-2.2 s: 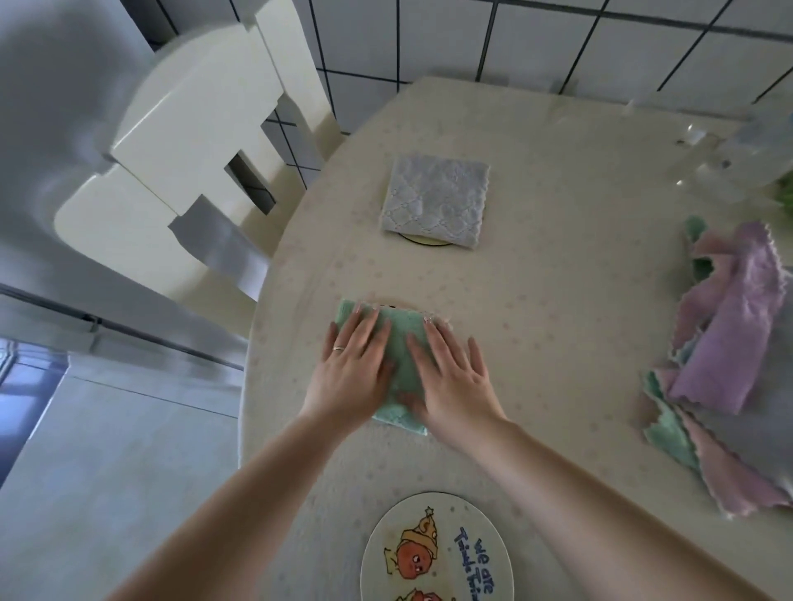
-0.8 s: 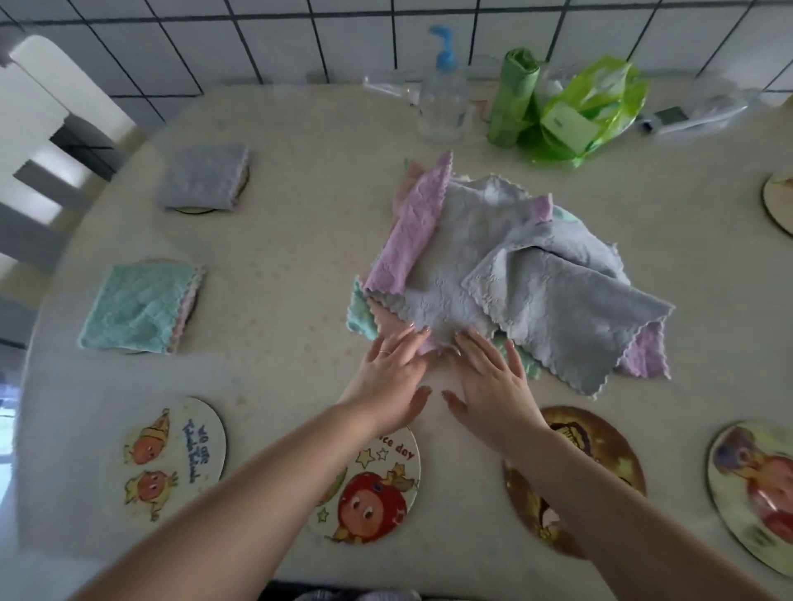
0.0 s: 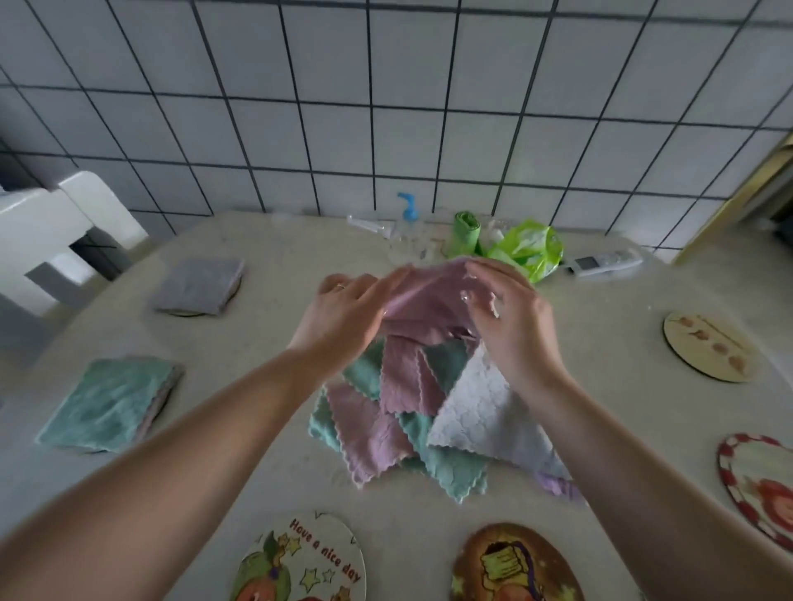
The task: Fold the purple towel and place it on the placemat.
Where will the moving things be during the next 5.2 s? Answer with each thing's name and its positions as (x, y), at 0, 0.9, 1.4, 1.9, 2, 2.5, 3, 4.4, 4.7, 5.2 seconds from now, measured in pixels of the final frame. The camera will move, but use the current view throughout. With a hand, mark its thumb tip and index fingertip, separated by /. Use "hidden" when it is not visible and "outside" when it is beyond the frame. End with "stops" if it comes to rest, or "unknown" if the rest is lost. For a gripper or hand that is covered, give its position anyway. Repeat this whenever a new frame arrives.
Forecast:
purple towel with grey back: (431, 297) (345, 257) (335, 345) (334, 555) (342, 587) (357, 543) (357, 520) (344, 533) (347, 523) (349, 527)
left hand: (375, 307)/(403, 263) (260, 208)/(226, 215) (196, 386)/(196, 377) outside outside outside (233, 561)/(225, 561) outside outside outside
right hand: (472, 295)/(467, 261) (460, 209)/(454, 178) (419, 363)/(417, 367) outside outside (441, 544)/(442, 554) (432, 508)/(433, 506) (342, 558)/(334, 521) (324, 541)/(326, 514) (321, 544)/(324, 536)

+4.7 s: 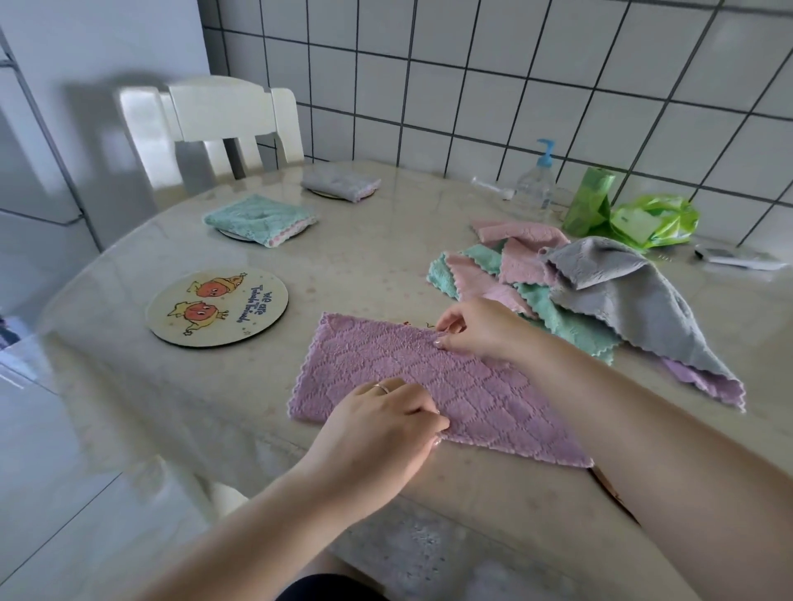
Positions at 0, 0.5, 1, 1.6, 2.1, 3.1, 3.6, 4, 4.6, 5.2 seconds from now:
purple towel with grey back: (434, 387) (442, 378) (438, 400) (445, 431) (441, 445) (435, 351) (422, 353) (420, 349) (426, 349) (419, 353)
left hand: (433, 448)/(448, 438) (416, 415)/(431, 417) (380, 398)/(406, 372) (406, 398)/(409, 340) (347, 460)/(392, 428) (397, 344)/(381, 357) (380, 325)/(366, 262) (374, 318)/(363, 257) (399, 306)/(409, 283) (411, 332)/(392, 297)
right hand: (434, 343)/(435, 330) (442, 323)/(444, 320) (471, 345)/(481, 337) (480, 391)/(471, 337) (507, 456)/(469, 429) (486, 335)/(499, 364) (456, 317)/(459, 318) (457, 311)/(460, 329) (464, 301)/(456, 287) (438, 336)/(456, 307)

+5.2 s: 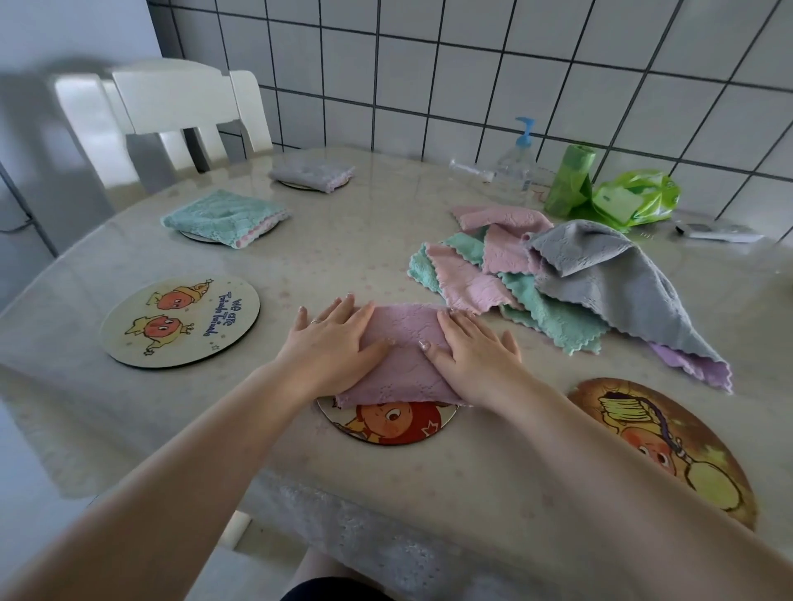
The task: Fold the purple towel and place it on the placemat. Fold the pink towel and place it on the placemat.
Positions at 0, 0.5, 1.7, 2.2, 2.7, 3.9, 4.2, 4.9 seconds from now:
purple towel with grey back: (403, 356) (400, 350) (214, 307) (221, 320) (233, 322) (191, 313) stops
purple towel with grey back: (616, 285) (616, 285) (616, 285) (616, 285) (616, 285) (616, 285) (602, 252) (564, 172)
left hand: (393, 335)/(372, 297) (355, 332)/(361, 307) (157, 273)/(171, 256) (166, 278)/(184, 268) (205, 292)/(218, 270) (565, 326)/(572, 315) (594, 265)/(611, 247) outside
right hand: (422, 337)/(440, 303) (441, 342)/(440, 311) (222, 308)/(216, 286) (223, 301)/(218, 282) (203, 361)/(222, 306) (579, 343)/(588, 306) (611, 295)/(619, 253) (779, 75)/(746, 71)

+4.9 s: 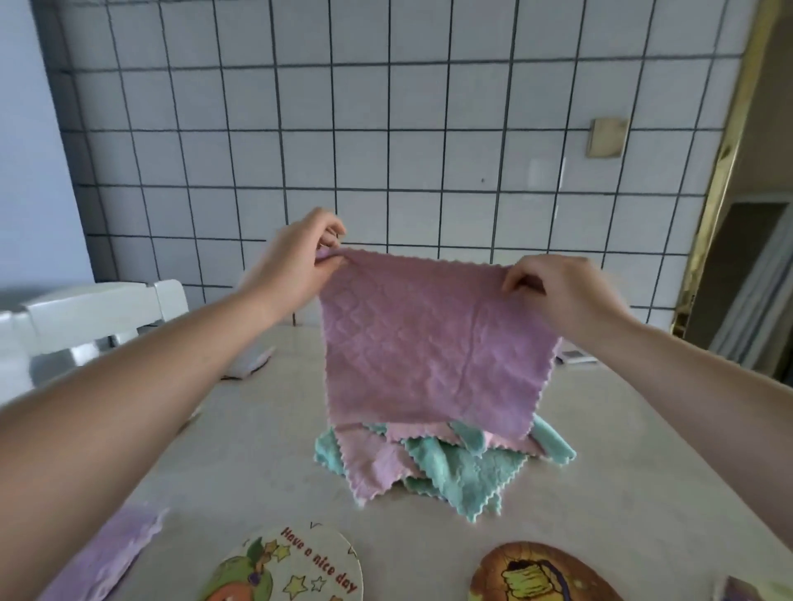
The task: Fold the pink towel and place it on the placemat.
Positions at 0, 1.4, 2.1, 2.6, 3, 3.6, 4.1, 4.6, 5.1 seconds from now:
purple towel with grey back: (436, 341) outside outside outside outside outside outside (386, 595) (406, 576)
left hand: (343, 257)/(342, 236) outside (235, 568)/(225, 571) (244, 554)/(239, 550) (294, 556)/(301, 523) outside/(300, 536) outside outside outside
right hand: (520, 291)/(499, 291) outside (464, 546)/(487, 564) (457, 533)/(467, 546) (419, 541)/(415, 506) outside/(431, 541) (385, 555)/(379, 524) (362, 564)/(363, 563) (374, 533)/(337, 532)

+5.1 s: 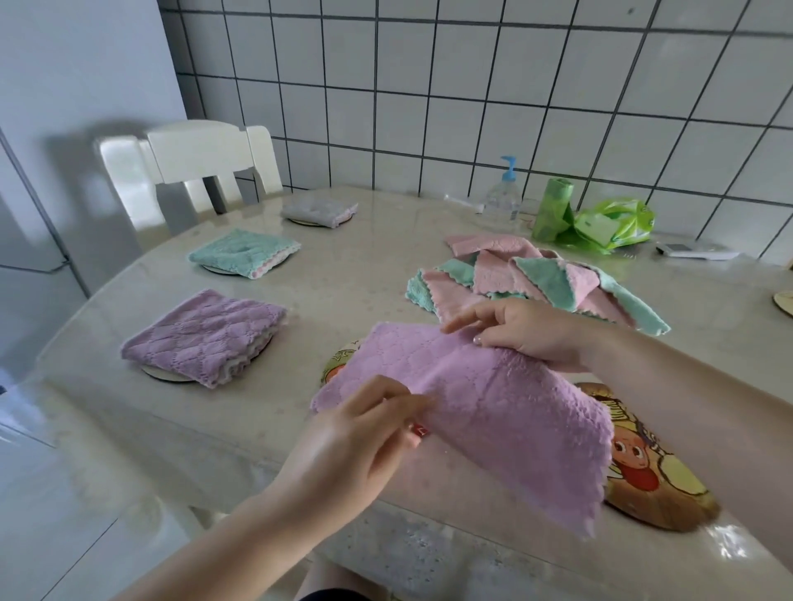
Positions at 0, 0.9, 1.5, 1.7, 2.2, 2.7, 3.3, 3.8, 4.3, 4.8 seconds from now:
purple towel with grey back: (477, 399) (434, 483) (429, 492) (432, 500) (424, 424) (406, 373) (403, 369) stops
left hand: (410, 419)/(433, 399) (360, 447)/(377, 451) (358, 497)/(393, 442) (376, 519)/(422, 467) (406, 436)/(394, 445) (387, 368)/(340, 291) (373, 368)/(321, 283) (369, 347)/(357, 295) (400, 366)/(379, 324) (363, 379)/(352, 330)
right hand: (476, 345)/(444, 338) (467, 397)/(448, 362) (497, 487)/(455, 448) (511, 540)/(460, 463) (476, 450)/(465, 445) (445, 349)/(451, 347) (450, 339)/(459, 314) (448, 335)/(454, 302) (417, 367)/(429, 330) (460, 381)/(461, 348)

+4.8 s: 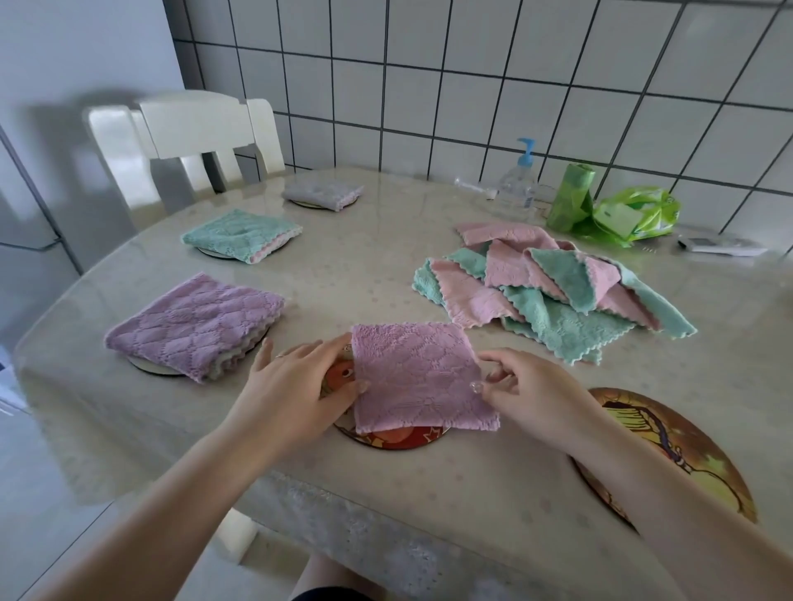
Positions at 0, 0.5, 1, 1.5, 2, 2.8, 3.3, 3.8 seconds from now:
purple towel with grey back: (418, 378) (412, 370) (386, 378) (387, 380) (394, 391) (433, 378) stops
pink towel with green back: (602, 280) (602, 280) (602, 280) (602, 280) (602, 280) (602, 280) (578, 274) (606, 224)
left hand: (366, 381)/(355, 324) (365, 348)/(380, 313) (342, 355)/(355, 320) (340, 352)/(355, 311) (396, 369)/(395, 324) (545, 313)/(545, 285) (543, 273)/(539, 284) (521, 164)/(523, 147)
right hand: (471, 383)/(472, 347) (449, 366)/(445, 349) (422, 401)/(420, 382) (434, 382)/(426, 362) (401, 397)/(418, 345) (587, 324)/(578, 328) (617, 269)/(591, 246) (767, 181)/(758, 154)

